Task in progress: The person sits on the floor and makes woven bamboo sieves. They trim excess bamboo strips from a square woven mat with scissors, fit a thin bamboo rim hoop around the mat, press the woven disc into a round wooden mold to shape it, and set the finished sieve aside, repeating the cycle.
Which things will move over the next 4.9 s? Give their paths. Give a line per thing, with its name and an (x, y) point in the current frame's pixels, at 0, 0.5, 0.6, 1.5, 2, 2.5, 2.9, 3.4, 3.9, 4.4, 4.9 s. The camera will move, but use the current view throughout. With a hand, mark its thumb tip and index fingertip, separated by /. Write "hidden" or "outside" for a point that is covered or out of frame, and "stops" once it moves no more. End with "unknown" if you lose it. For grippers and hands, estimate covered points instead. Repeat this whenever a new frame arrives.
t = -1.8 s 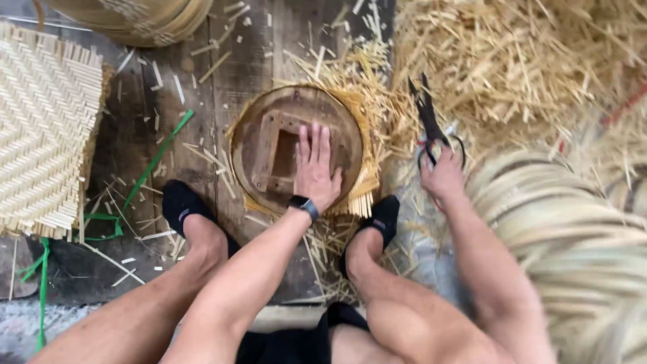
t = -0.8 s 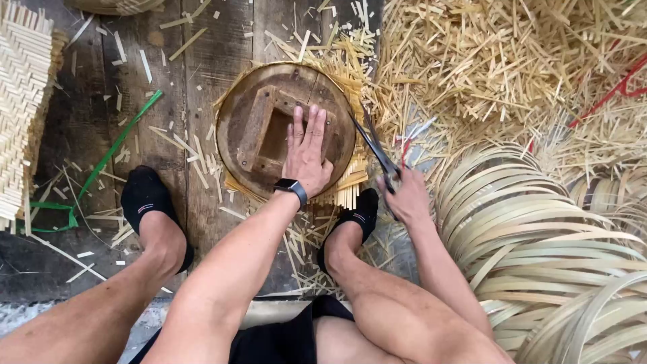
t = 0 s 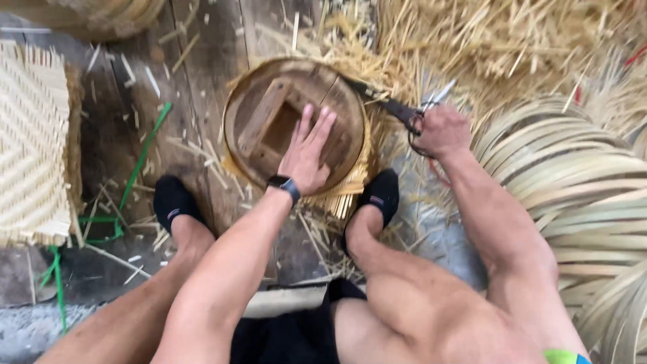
black scissors: (400, 112) (392, 114) (386, 117) (391, 108) (404, 104) (376, 107) (362, 96) (366, 100) (366, 95) (360, 92) (373, 99)
round wooden mold: (294, 126) (292, 134) (290, 136) (295, 132) (292, 134) (292, 134) (295, 131) (295, 132) (295, 132) (299, 135) (305, 138)
round woven bamboo sieve: (295, 128) (292, 136) (290, 137) (294, 134) (290, 134) (290, 133) (293, 129) (294, 130) (295, 130) (299, 133) (305, 137)
left hand: (318, 169)/(327, 118) (332, 153)/(302, 116) (341, 142)/(293, 115) (324, 179)/(315, 125) (322, 171)/(307, 124) (336, 156)/(304, 97) (331, 165)/(317, 105) (320, 175)/(330, 120) (301, 178)/(333, 135) (347, 162)/(314, 120) (338, 186)/(326, 135)
right hand: (410, 126)/(426, 132) (411, 126)/(428, 136) (400, 129)/(419, 129) (405, 123)/(421, 130) (416, 121)/(427, 125) (392, 119)/(409, 123) (384, 114)/(401, 114) (388, 116)/(403, 113) (392, 104)/(405, 109) (389, 110)/(402, 105) (390, 113)/(406, 107)

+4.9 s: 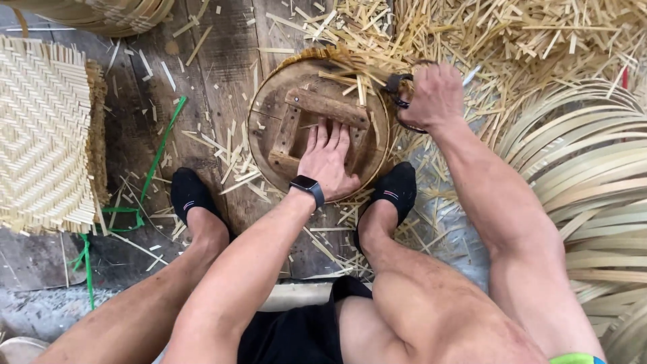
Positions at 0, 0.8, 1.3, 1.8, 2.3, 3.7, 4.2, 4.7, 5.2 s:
black scissors: (392, 85) (407, 94) (403, 94) (398, 94) (402, 67) (463, 44) stops
round wooden mold: (318, 128) (316, 132) (313, 134) (313, 136) (316, 137) (310, 133) (316, 134) (321, 106) (317, 106)
round woven bamboo sieve: (318, 127) (316, 132) (313, 134) (313, 136) (316, 137) (310, 133) (316, 134) (321, 106) (318, 105)
left hand: (352, 178)/(340, 124) (317, 194)/(338, 150) (302, 191)/(332, 163) (297, 184)/(321, 171) (297, 184)/(320, 175) (270, 80)/(262, 74) (260, 110)/(249, 102) (260, 139)/(255, 135) (287, 169)/(277, 169)
right hand: (411, 99)/(428, 93) (428, 103)/(449, 106) (431, 104)/(447, 109) (426, 103)/(442, 113) (429, 92)/(445, 98) (384, 165)/(392, 162) (383, 152)/(389, 144) (386, 124)/(389, 122) (379, 138)/(384, 137)

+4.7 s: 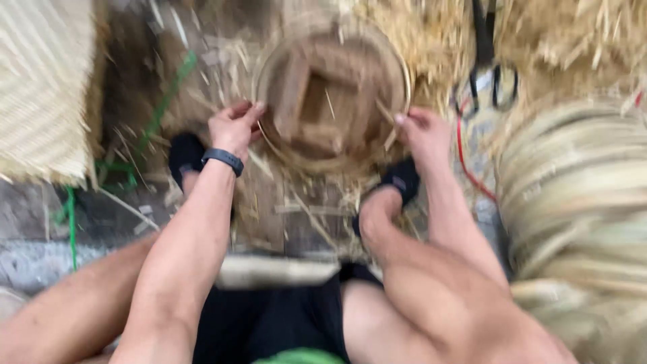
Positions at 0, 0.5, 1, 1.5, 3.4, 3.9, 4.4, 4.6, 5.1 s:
round wooden mold: (332, 98) (328, 98) (349, 75) (386, 128) (310, 81) stops
round woven bamboo sieve: (332, 98) (329, 97) (336, 33) (207, 16) hidden hidden hidden hidden hidden
square woven bamboo mat: (40, 81) (40, 81) (40, 81) (40, 81) (40, 81) outside (3, 97) (7, 92) (18, 87)
left hand: (267, 127)/(261, 122) (291, 159)/(281, 159) (296, 105)/(272, 83) outside unknown
right hand: (394, 122)/(398, 120) (386, 136)/(392, 134) (384, 55)/(362, 45) (422, 113)/(388, 104) (385, 143)/(378, 149) (379, 142)/(372, 146) stops

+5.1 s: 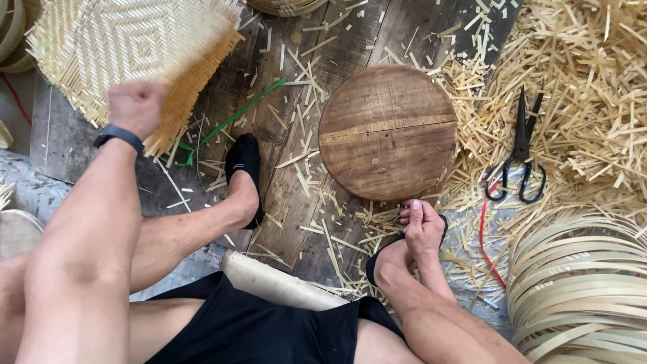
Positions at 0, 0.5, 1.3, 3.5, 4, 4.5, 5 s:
square woven bamboo mat: (147, 45) (234, 75) (396, 129) (411, 158) stops
thin bamboo rim hoop: hidden hidden hidden hidden (471, 139) (428, 162) (416, 158)
right hand: (415, 202)/(405, 204) (485, 171)/(488, 149) (382, 175)/(406, 142) unknown

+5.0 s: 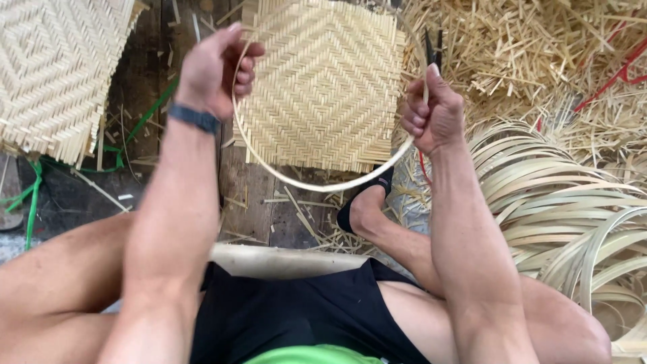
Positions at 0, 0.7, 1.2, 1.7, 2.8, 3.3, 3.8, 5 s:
square woven bamboo mat: (321, 86) (321, 86) (321, 86) (321, 86) (321, 86) (321, 86) (337, 50) (338, 69)
thin bamboo rim hoop: (329, 89) (335, 44) (320, 60) (309, 84) (308, 86) (309, 87) (325, 75) (319, 100)
left hand: (226, 21)/(247, 38) (218, 40)/(244, 57) (211, 51)/(223, 33) (237, 78)/(226, 60) (239, 70)/(233, 70) (241, 65)/(234, 64) unknown
right hand: (442, 62)/(419, 88) (446, 57)/(417, 73) (408, 73)/(408, 60) (380, 86)/(384, 72) (379, 93)/(381, 92) (374, 93)/(381, 88) (285, 145)/(284, 114) (379, 59)/(366, 86)

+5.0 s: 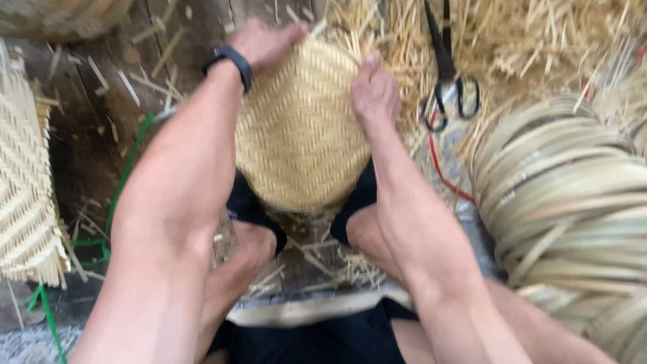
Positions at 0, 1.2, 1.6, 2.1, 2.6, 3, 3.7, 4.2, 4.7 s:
black scissors: (446, 73) (446, 73) (446, 73) (446, 73) (446, 73) (431, 79) (376, 119) (380, 108) (394, 109)
round wooden mold: hidden hidden (306, 130) (292, 142) (292, 139) (287, 136) (285, 138) (296, 135) (300, 141)
square woven bamboo mat: (303, 123) (292, 127) (301, 162) (287, 151) (289, 142) (285, 135) (280, 139) (296, 137) (304, 144)
thin bamboo rim hoop: (305, 126) (294, 127) (310, 161) (292, 142) (292, 139) (287, 136) (285, 138) (296, 135) (300, 141)
left hand: (300, 35)/(277, 64) (200, 93)/(211, 116) (133, 110)/(168, 84) (238, 152)/(215, 148) (239, 152)/(217, 163) (287, 96)/(220, 113) (340, 144)/(310, 94) (348, 157)/(333, 103) (339, 169)/(341, 116)
right hand: (368, 60)/(361, 91) (371, 77)/(372, 98) (466, 62)/(409, 70) (362, 118)/(371, 114) (459, 98)/(472, 101) (424, 120)/(438, 110) (385, 141)/(410, 133) (400, 126)/(416, 125) (412, 110)/(425, 115)

